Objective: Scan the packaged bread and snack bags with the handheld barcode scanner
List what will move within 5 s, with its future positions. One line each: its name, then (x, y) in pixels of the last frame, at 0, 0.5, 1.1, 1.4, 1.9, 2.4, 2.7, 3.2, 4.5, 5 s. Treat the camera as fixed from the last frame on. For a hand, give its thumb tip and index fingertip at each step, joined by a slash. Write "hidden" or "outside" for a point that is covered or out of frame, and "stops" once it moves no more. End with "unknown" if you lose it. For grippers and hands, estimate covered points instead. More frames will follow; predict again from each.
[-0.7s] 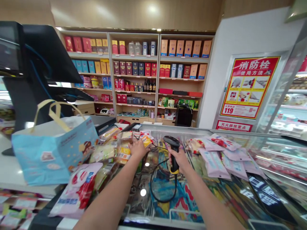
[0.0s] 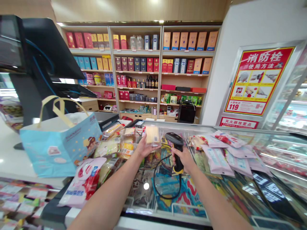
black and yellow barcode scanner: (177, 148) (171, 154) (172, 153) (188, 148) (229, 156) (234, 160) (215, 158) (172, 148) (168, 153) (167, 154)
packaged bread slice with orange label: (152, 135) (150, 136) (151, 137) (166, 143) (203, 153) (212, 156) (207, 158) stops
packaged bread slice with orange label: (127, 149) (127, 149) (127, 149) (127, 149) (127, 149) (127, 149) (127, 149) (131, 149) (154, 141) (154, 142)
left hand: (149, 134)/(155, 134) (153, 140)/(151, 135) (152, 140)/(151, 133) (164, 142)/(164, 140) (197, 155)/(196, 148) (204, 154)/(198, 146) (183, 150)/(178, 142) (124, 162)/(135, 142) (157, 145)/(155, 141) (159, 146)/(156, 141)
right hand: (170, 148)/(172, 151) (164, 157)/(167, 158) (164, 156)/(168, 157) (180, 147)/(183, 149) (220, 152)/(221, 155) (225, 157)/(226, 161) (206, 155)/(209, 161) (164, 145)/(168, 151) (161, 156)/(164, 157) (161, 158)/(163, 159)

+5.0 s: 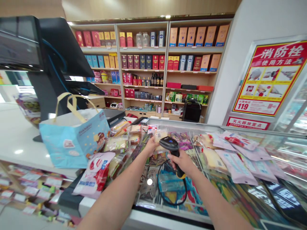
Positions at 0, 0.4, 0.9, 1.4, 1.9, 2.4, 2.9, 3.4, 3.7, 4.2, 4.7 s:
black and yellow barcode scanner: (174, 151) (174, 151) (202, 145) (267, 158) (257, 162) (202, 148) (182, 149) (182, 148) (179, 153) (177, 155) (176, 154)
packaged bread slice with orange label: (160, 139) (161, 138) (182, 140) (236, 153) (238, 156) (240, 160) stops
pink and red snack bag: (95, 173) (95, 173) (95, 173) (95, 173) (95, 173) (105, 163) (85, 177) (158, 135) (154, 136) stops
left hand: (165, 143)/(162, 138) (164, 141)/(162, 138) (182, 137)/(178, 136) (233, 147)/(225, 135) (222, 147)/(215, 136) (118, 163)/(98, 154) (93, 169)/(86, 162) (158, 131)/(160, 132) (157, 136)/(153, 132) stops
right hand: (167, 155)/(170, 156) (167, 153)/(170, 153) (194, 144)/(195, 145) (256, 154)/(253, 155) (247, 156)/(245, 161) (192, 147)/(195, 149) (175, 147)/(177, 153) (174, 149)/(178, 153) (172, 155)/(176, 157) (169, 157)/(173, 158) (169, 155)/(173, 156)

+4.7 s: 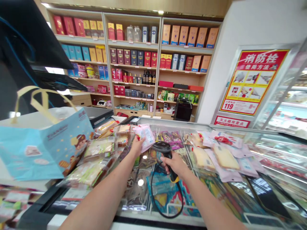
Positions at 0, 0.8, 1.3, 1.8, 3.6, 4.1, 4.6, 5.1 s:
black and yellow barcode scanner: (166, 155) (244, 152) (250, 154) (207, 146) (168, 151) (165, 154) (165, 153) (186, 144)
pink and red snack bag: (144, 137) (214, 134) (219, 136) (215, 141) stops
clear-wrapped sandwich bread: (124, 130) (124, 130) (124, 130) (124, 130) hidden (141, 136) (143, 136) (163, 134)
left hand: (147, 137)/(143, 133) (205, 132)/(198, 128) (215, 137)/(205, 129) (164, 132)/(155, 124) unknown
right hand: (160, 158)/(163, 158) (233, 147)/(234, 150) (242, 149)/(241, 152) (199, 143)/(200, 147) (160, 152)/(164, 153) (158, 157)/(161, 158) (157, 156)/(161, 157) (179, 142)/(181, 145)

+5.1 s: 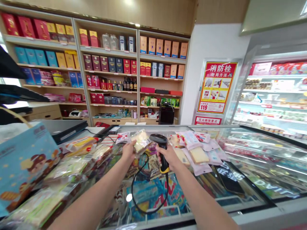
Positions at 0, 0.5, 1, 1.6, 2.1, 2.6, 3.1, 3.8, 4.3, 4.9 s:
black and yellow barcode scanner: (162, 148) (217, 139) (216, 142) (162, 144) (158, 150) (153, 155) (153, 156) (151, 159) (149, 160) (170, 146)
clear-wrapped sandwich bread: (141, 141) (198, 130) (198, 133) stops
pink and red snack bag: (122, 137) (122, 137) (122, 137) (124, 136) (124, 134) (126, 140) (128, 147) (126, 151) (126, 151) (142, 141)
left hand: (138, 140)/(136, 140) (190, 128)/(182, 122) (189, 129)/(188, 125) (130, 142)/(124, 135) (128, 137)/(129, 135) unknown
right hand: (154, 147)/(158, 150) (209, 135)/(210, 139) (209, 137)/(210, 142) (156, 141)/(159, 145) (150, 150)/(154, 151) (145, 157)/(148, 156) (145, 159)/(148, 159) (150, 170)/(148, 163) (148, 170)/(145, 164) (163, 148)/(165, 148)

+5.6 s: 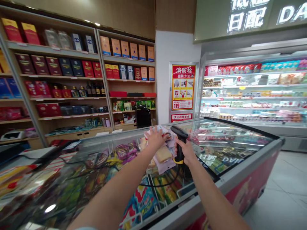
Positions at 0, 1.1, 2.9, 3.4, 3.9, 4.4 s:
black and yellow barcode scanner: (180, 141) (175, 146) (114, 168) (112, 170) (104, 178) (104, 179)
pink and red snack bag: (161, 133) (161, 140) (166, 141) stops
clear-wrapped sandwich bread: hidden hidden (82, 170) (78, 165) (65, 168) (65, 168)
left hand: (166, 136)/(161, 128) (168, 158)/(167, 139) (88, 170)/(73, 173) (86, 164)/(82, 163) (79, 164)/(76, 163) (79, 165)/(76, 165)
right hand: (174, 138)/(176, 142) (168, 144)/(171, 147) (102, 172)/(110, 172) (100, 174)/(107, 174) (93, 187)/(101, 186) (92, 188)/(100, 186)

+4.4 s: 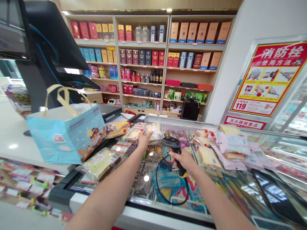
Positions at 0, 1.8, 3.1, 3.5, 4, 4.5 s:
black and yellow barcode scanner: (176, 151) (230, 152) (182, 144) (179, 147) (175, 149) (176, 149)
clear-wrapped sandwich bread: (152, 130) (214, 151) stops
clear-wrapped sandwich bread: (132, 134) (132, 134) (147, 129) (157, 136) (148, 133) (154, 137)
right hand: (168, 153)/(171, 155) (220, 147)/(222, 154) (175, 143)/(178, 146) (172, 146)/(174, 148) (169, 154)/(173, 153) (170, 152)/(173, 153)

